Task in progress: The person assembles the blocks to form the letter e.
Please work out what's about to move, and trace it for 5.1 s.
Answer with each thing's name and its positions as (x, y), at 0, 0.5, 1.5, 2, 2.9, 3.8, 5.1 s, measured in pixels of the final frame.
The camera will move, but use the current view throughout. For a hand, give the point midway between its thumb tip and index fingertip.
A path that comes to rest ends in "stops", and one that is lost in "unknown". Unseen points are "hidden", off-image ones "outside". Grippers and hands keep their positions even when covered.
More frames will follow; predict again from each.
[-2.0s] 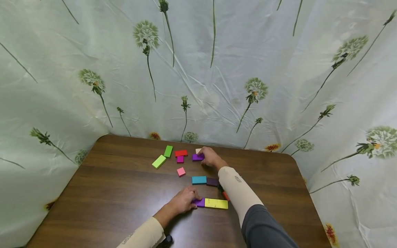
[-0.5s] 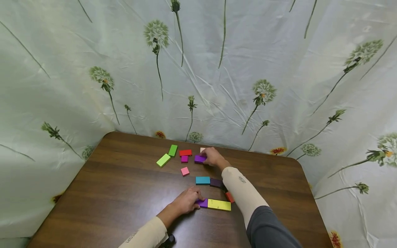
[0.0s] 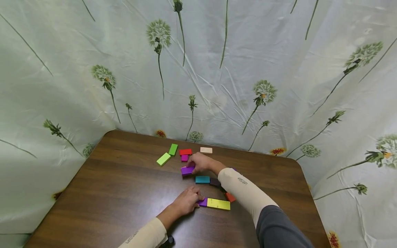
purple rectangular block: (187, 170) (185, 181) (186, 183) stops
right hand: (188, 171) (184, 181) (185, 182) (185, 180) (219, 184) (217, 207) (217, 207)

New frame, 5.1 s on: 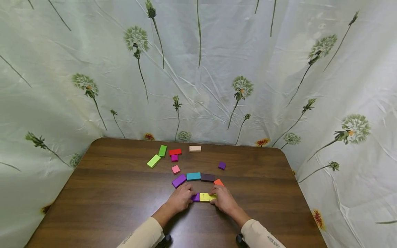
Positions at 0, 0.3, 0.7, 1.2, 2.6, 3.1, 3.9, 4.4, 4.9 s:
lime yellow-green rectangular block: (154, 161) (154, 161) (154, 161) (154, 161) (155, 161) (156, 163) (167, 187) (170, 192) (170, 193)
left hand: (192, 200) (192, 199) (193, 198) (159, 164) (152, 161) (154, 164) (167, 188) (169, 192) (171, 195)

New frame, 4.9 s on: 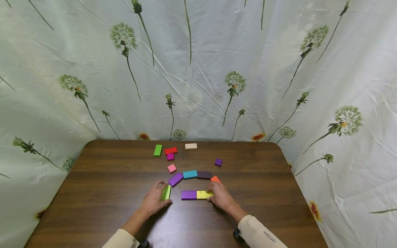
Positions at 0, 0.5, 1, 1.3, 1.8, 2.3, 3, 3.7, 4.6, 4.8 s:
small light pink square block: (172, 168) (172, 168) (172, 168) (172, 168) (172, 168) (172, 168) (172, 168) (173, 169) (173, 184) (176, 189)
left hand: (168, 194) (164, 196) (166, 197) (166, 197) (166, 198) (167, 198) (167, 172) (170, 170) (171, 187) (174, 191)

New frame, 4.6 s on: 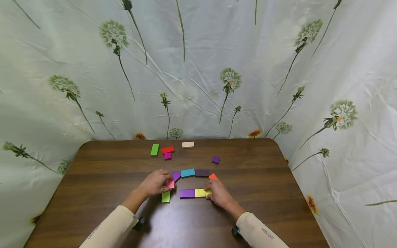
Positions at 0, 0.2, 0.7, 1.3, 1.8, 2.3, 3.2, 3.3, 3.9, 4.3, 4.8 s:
small light pink square block: (171, 184) (173, 189) (175, 193) stops
left hand: (169, 187) (172, 191) (174, 196) (174, 196) (174, 197) (174, 197) (162, 195) stops

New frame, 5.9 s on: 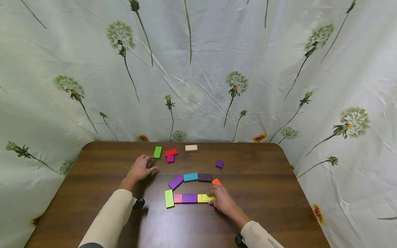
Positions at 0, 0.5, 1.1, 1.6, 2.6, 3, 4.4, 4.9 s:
green rectangular block: (158, 152) (158, 152) (157, 155) (157, 177) (172, 219) (174, 223) (176, 220) (177, 220)
left hand: (153, 164) (155, 154) (154, 156) (154, 180) (169, 221) (172, 224) (177, 227) (178, 225)

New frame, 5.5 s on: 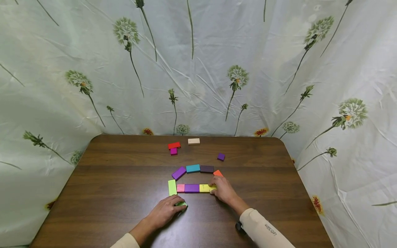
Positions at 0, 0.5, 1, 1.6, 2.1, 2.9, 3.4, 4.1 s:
left hand: (181, 210) (181, 210) (183, 212) (181, 213) (181, 213) (180, 214) (180, 214) (175, 185)

